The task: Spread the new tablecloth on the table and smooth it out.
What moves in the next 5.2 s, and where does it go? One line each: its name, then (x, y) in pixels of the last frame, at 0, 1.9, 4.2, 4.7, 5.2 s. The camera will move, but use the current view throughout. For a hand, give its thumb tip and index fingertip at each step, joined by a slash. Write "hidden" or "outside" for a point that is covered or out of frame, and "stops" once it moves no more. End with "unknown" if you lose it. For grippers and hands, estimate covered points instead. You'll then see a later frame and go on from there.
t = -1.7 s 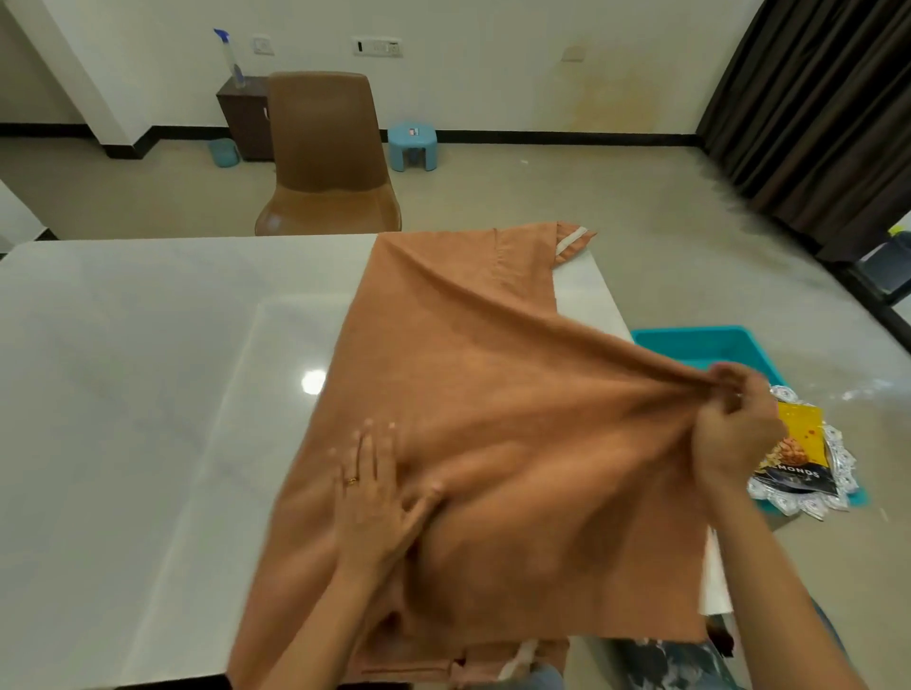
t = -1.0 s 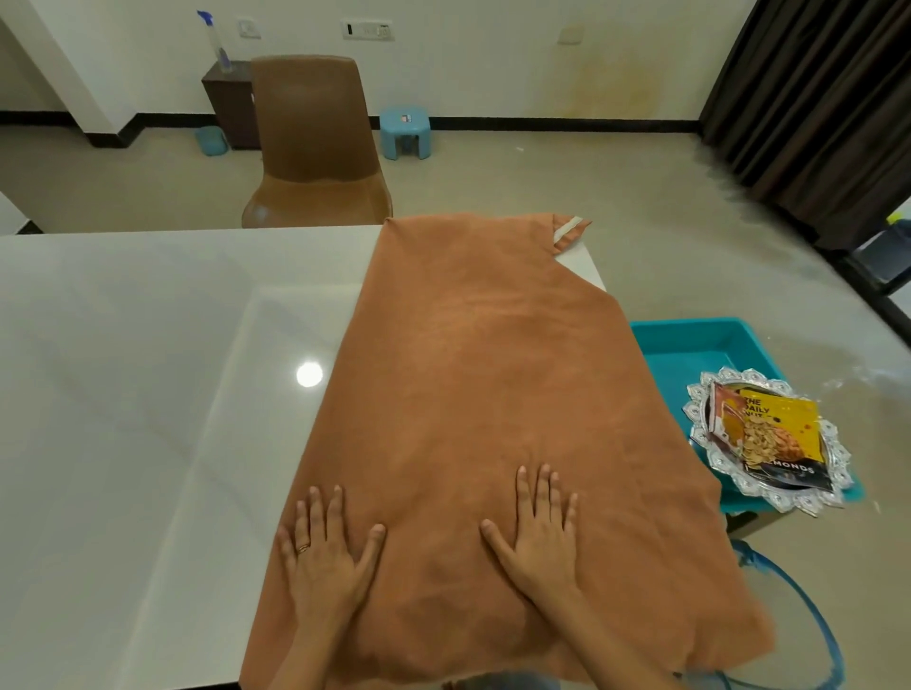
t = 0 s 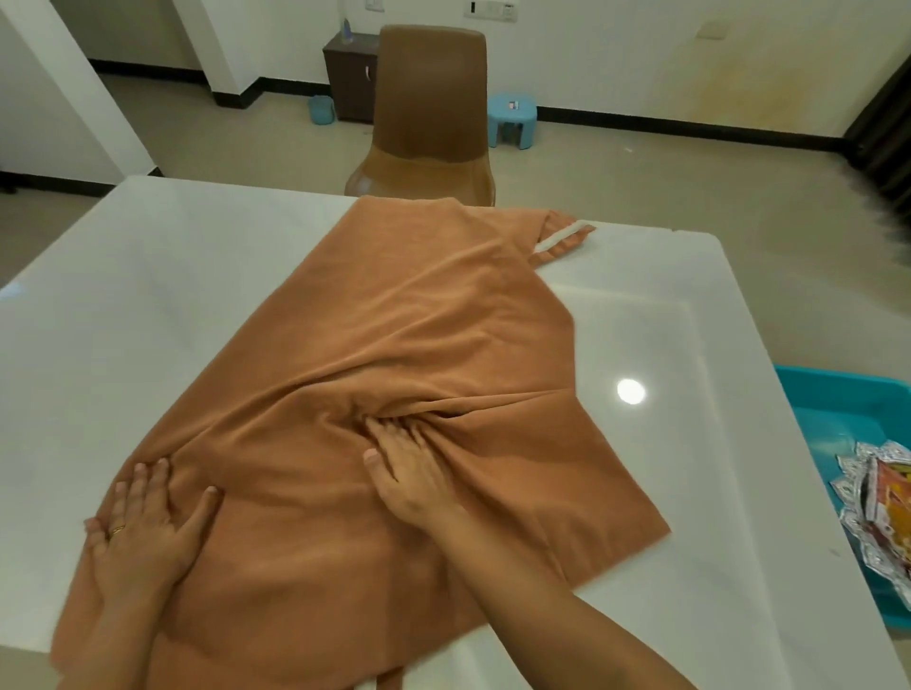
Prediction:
orange-brown tablecloth: (370, 434) (593, 436) (532, 493) (543, 441) (554, 392)
left hand: (217, 489)/(160, 462) (449, 452)/(449, 472) (378, 508)/(352, 457) unknown
right hand: (367, 451)/(376, 416) (558, 498)/(564, 453) (543, 510)/(562, 444) unknown

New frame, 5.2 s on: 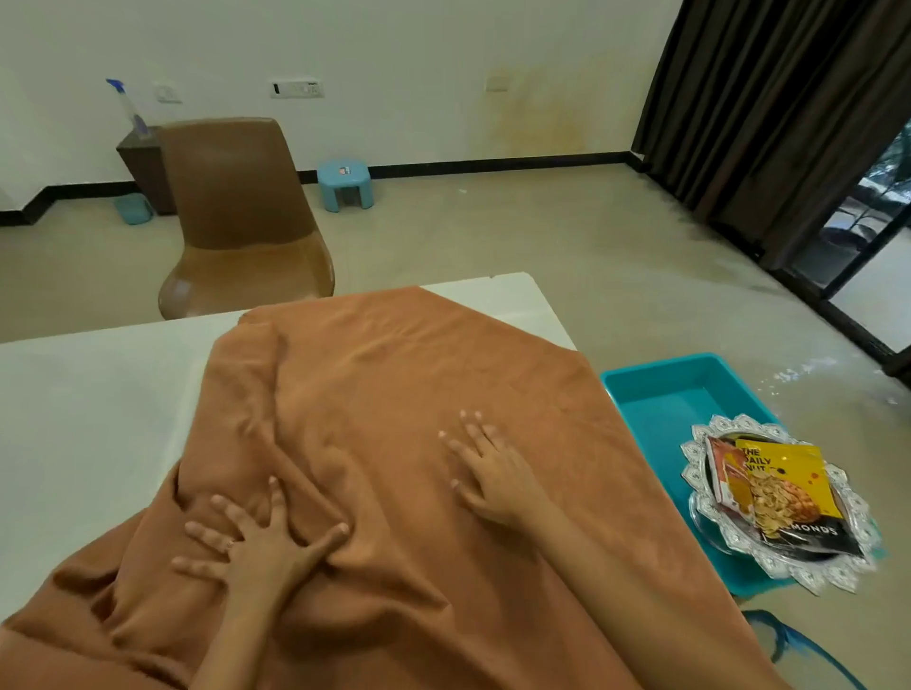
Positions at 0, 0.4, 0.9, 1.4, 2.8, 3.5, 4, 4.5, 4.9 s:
orange-brown tablecloth: (399, 498) (397, 434) (436, 404) (438, 404) (432, 554) (370, 613) (348, 605) (314, 607) (281, 652)
left hand: (349, 514)/(276, 475) (348, 407)/(285, 388) (422, 357)/(381, 320) (434, 326)/(405, 299) (429, 561)/(408, 515) outside/(79, 662) outside outside outside
right hand: (455, 478)/(445, 430) (454, 457)/(472, 409) unknown

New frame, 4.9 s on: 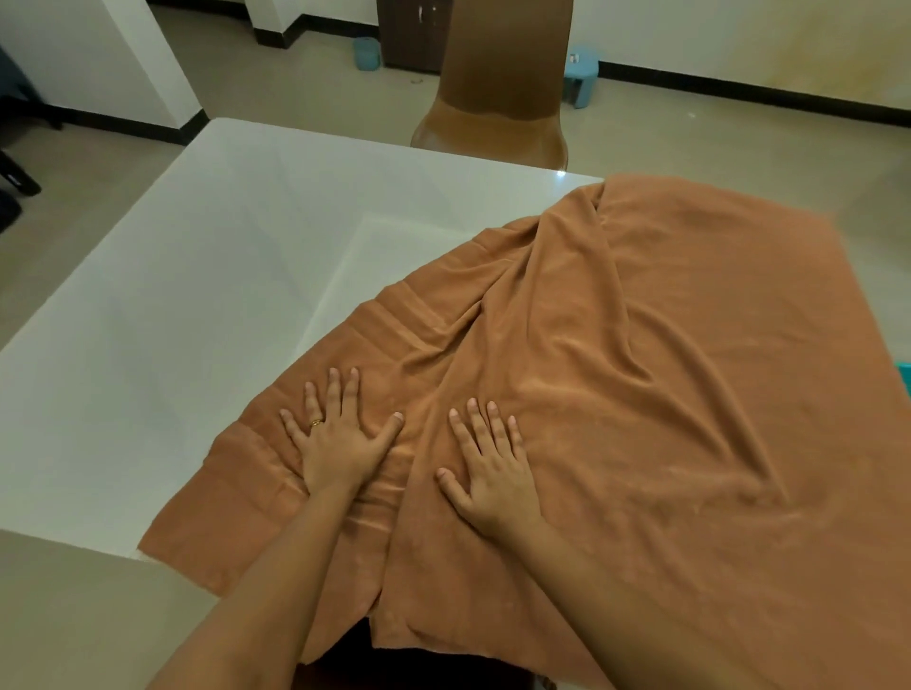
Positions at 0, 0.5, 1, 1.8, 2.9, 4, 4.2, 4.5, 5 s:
orange-brown tablecloth: (584, 434) (488, 421) (388, 402) (345, 381) (332, 335) (266, 301) (262, 279) (265, 248) (312, 241)
left hand: (398, 412)/(349, 369) (277, 381)/(251, 346) (97, 363)/(76, 342) (207, 351)/(199, 291) (241, 294)/(270, 234) (222, 196)/(253, 177) (211, 204)/(262, 175) (227, 185)/(280, 174) (232, 169)/(266, 159)
right hand: (443, 469)/(458, 411) (454, 483)/(485, 434) (402, 427)/(427, 409) (245, 410)/(296, 362) (237, 401)/(299, 374) (189, 340)/(237, 373) (186, 333)/(231, 367) (259, 221)/(291, 221) (322, 216)/(370, 238)

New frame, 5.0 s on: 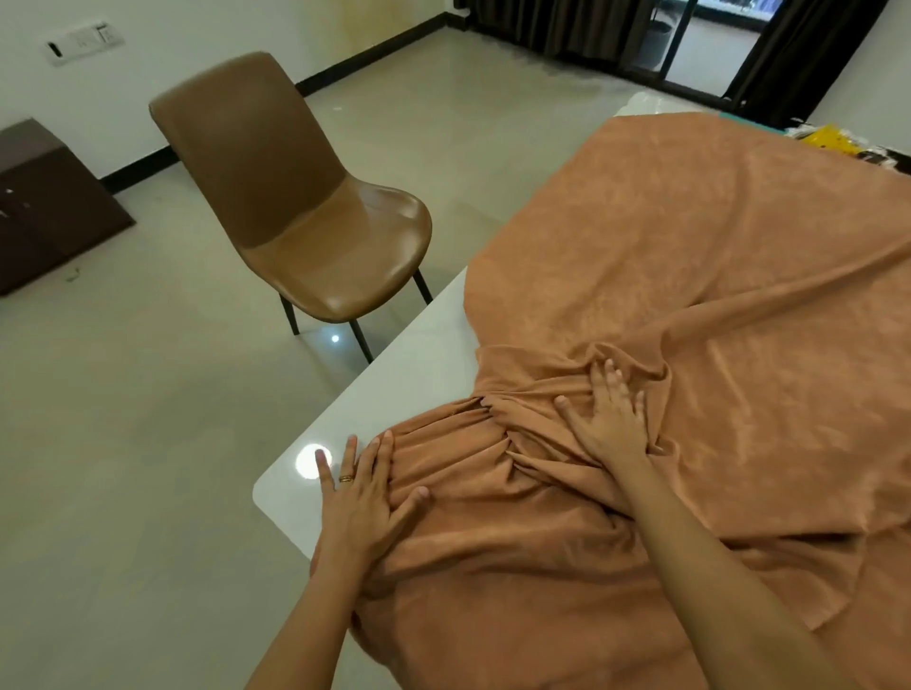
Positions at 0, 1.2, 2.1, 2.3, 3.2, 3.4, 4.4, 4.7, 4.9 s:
orange-brown tablecloth: (662, 405) (605, 388) (612, 471) (618, 462) (643, 434) (650, 406) (674, 329) (658, 330) (632, 319)
left hand: (423, 485)/(386, 443) (275, 449)/(244, 425) (371, 489)/(391, 434) (341, 472)/(353, 434) (492, 354)/(495, 321) (511, 293)/(514, 283) (554, 286)/(525, 253) (531, 276)/(512, 242) (490, 335)/(483, 298)
right hand: (563, 398)/(597, 365) (545, 378)/(587, 359) unknown

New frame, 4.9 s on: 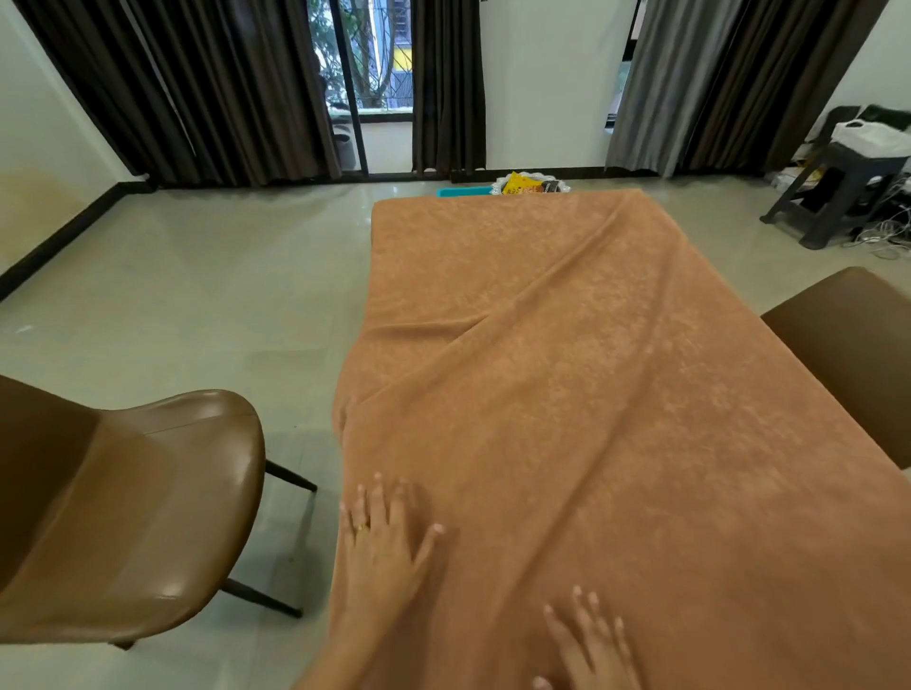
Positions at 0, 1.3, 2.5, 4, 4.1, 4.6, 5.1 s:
orange-brown tablecloth: (576, 427) (679, 589) (655, 570) (528, 431) (524, 423) (508, 358) (488, 316)
left hand: (443, 521)/(399, 478) outside outside/(391, 689) (362, 482)/(372, 463) (361, 467)/(374, 442) (366, 406)/(370, 363) (370, 315)/(374, 317)
right hand: (533, 602)/(545, 537) outside outside/(734, 665) (390, 508)/(405, 481) (372, 492)/(390, 461) (360, 429)/(378, 403) (352, 391)/(375, 362)

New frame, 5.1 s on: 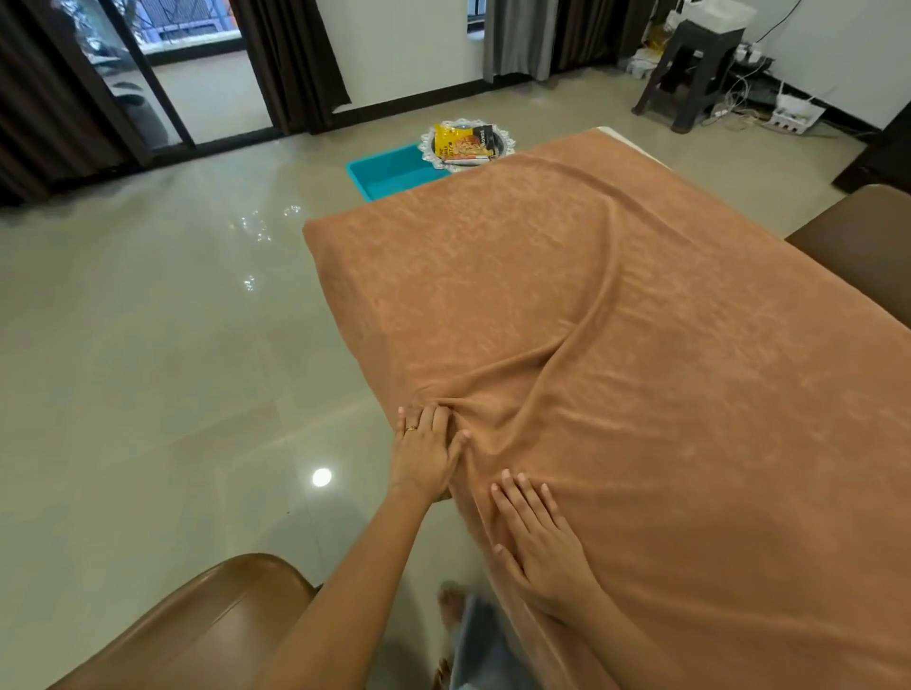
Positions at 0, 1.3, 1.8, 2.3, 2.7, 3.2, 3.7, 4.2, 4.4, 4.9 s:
orange-brown tablecloth: (641, 384) (525, 272) (494, 238) (474, 218) (491, 200) (532, 235) (542, 311) (584, 361) (606, 369) (657, 412)
left hand: (463, 423)/(446, 412) (378, 253)/(351, 244) (355, 216)/(332, 206) (370, 211)/(362, 194) (392, 205)/(394, 183) (414, 230)/(420, 217) (473, 297)/(488, 284) (574, 355)/(594, 340) (608, 385)/(607, 357) (675, 396)/(677, 344)

